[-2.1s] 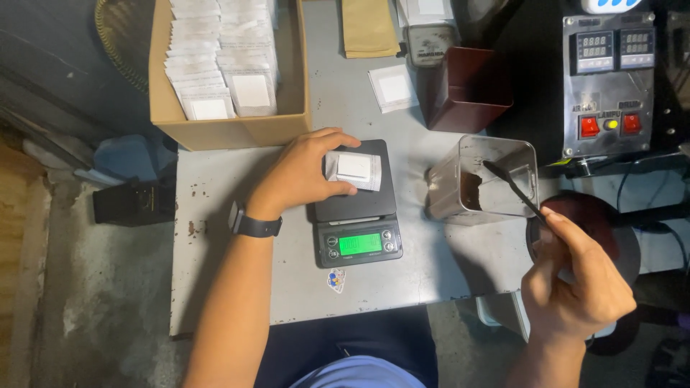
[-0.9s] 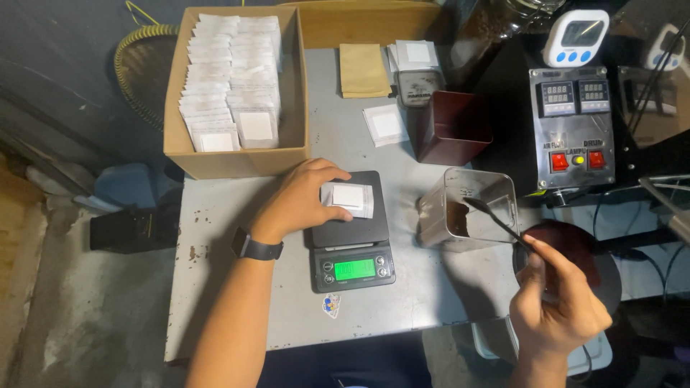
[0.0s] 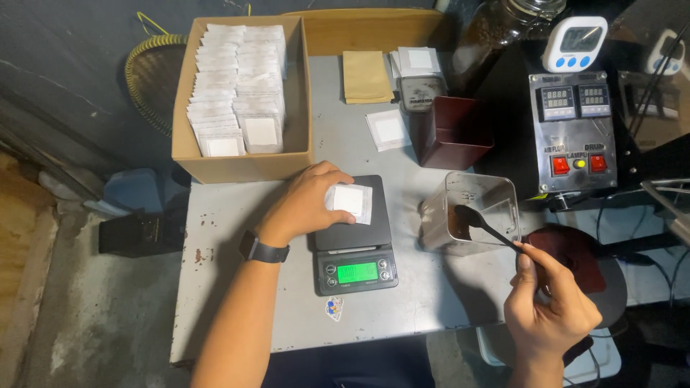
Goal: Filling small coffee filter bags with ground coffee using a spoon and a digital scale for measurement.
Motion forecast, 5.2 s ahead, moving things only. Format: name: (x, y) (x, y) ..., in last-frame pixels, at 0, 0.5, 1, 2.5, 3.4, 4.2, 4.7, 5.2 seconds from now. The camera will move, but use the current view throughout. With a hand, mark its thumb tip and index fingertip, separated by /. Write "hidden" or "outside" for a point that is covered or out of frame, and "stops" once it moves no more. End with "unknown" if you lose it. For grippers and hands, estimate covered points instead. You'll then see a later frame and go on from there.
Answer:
white coffee filter bag: (349, 202) (355, 198) (362, 202) (369, 245) (365, 232) (360, 205) stops
long black spoon: (501, 237) (507, 235) (540, 232) (433, 259) (454, 253) (521, 233) (503, 225) (496, 227)
left hand: (352, 221)/(351, 187) (357, 208)/(353, 185) (355, 205)/(367, 186) (364, 248)/(388, 234) (362, 238)/(380, 225) (361, 219)/(359, 197) (365, 234)/(360, 184) (361, 235)/(362, 187)
right hand: (533, 253)/(526, 248) (541, 251)/(538, 247) (599, 267)/(594, 261) (473, 268)/(471, 262) (502, 263)/(495, 261) (579, 255)/(572, 255) (542, 251)/(533, 245) (535, 251)/(526, 245)

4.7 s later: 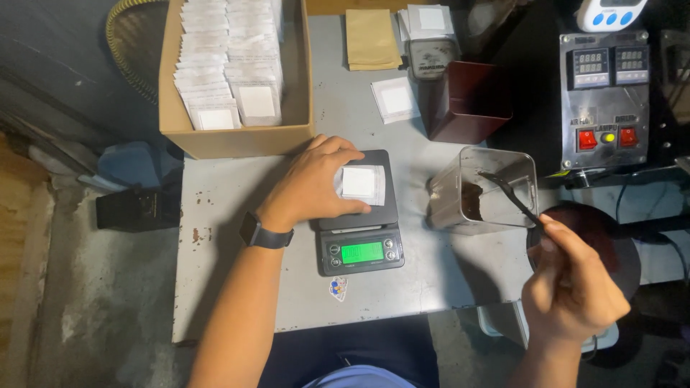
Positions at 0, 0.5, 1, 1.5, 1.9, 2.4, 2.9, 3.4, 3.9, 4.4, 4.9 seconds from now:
white coffee filter bag: (360, 183) (360, 183) (359, 183) (359, 183) (358, 183) (357, 167) (373, 174) (399, 166) (402, 165) (378, 181) (368, 197)
long black spoon: (521, 206) (513, 208) (514, 206) (510, 208) (500, 213) stops
left hand: (368, 213)/(363, 159) (363, 213)/(365, 162) (364, 211)/(365, 161) (363, 213)/(366, 162) (357, 209)/(364, 165) (357, 180)/(363, 155) (359, 166)/(382, 151) (393, 200)/(396, 160) (391, 195)/(387, 177) (375, 177)/(377, 169) (374, 167)/(371, 153)
right hand: (560, 233)/(551, 227) (552, 233)/(543, 227) (553, 232)/(543, 226) (543, 230)/(537, 223) (458, 231)/(525, 203) (464, 226)/(521, 197) (376, 209)/(405, 162) (397, 171)/(399, 158) (402, 188)/(404, 192) (388, 196)/(388, 199) (376, 206)/(382, 214)

